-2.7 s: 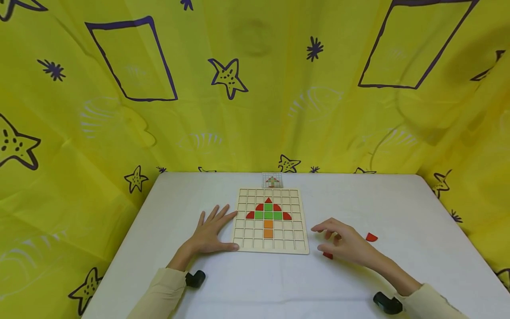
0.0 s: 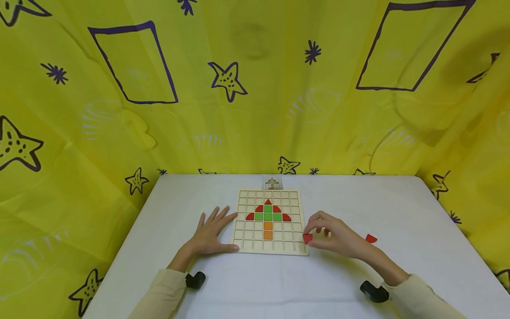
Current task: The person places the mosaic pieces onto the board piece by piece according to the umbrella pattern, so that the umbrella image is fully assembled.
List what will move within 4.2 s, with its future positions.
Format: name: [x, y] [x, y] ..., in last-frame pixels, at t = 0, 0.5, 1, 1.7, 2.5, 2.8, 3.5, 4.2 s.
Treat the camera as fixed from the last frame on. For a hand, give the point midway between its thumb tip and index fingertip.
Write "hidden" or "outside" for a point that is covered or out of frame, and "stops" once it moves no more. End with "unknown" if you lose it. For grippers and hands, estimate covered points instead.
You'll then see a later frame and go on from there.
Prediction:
red quarter-circle mosaic piece: [308, 238] [291, 235] [273, 240] [268, 243] stops
right hand: [310, 242] [293, 238] [275, 242] [270, 246] [269, 247] [269, 247] [270, 244] [307, 234]

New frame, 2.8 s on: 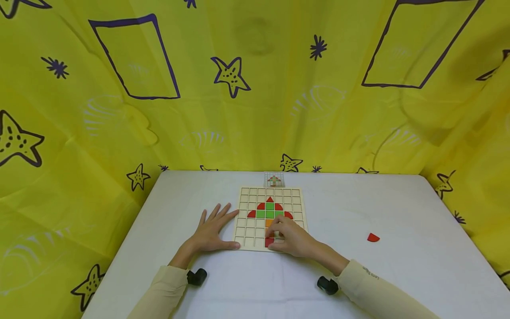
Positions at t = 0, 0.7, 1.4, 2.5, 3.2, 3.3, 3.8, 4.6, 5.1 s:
right hand: [271, 245] [272, 242] [309, 232] [382, 236] [379, 240] [379, 239] [379, 239] [379, 240] [372, 238]

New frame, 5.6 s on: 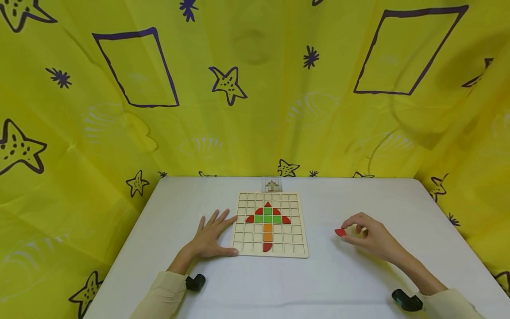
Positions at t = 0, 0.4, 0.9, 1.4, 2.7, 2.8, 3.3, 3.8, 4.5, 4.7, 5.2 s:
red quarter-circle mosaic piece: [340, 232] [317, 231] [290, 232] [273, 237] [259, 244] stops
right hand: [347, 236] [323, 235] [295, 235] [278, 240] [262, 249] stops

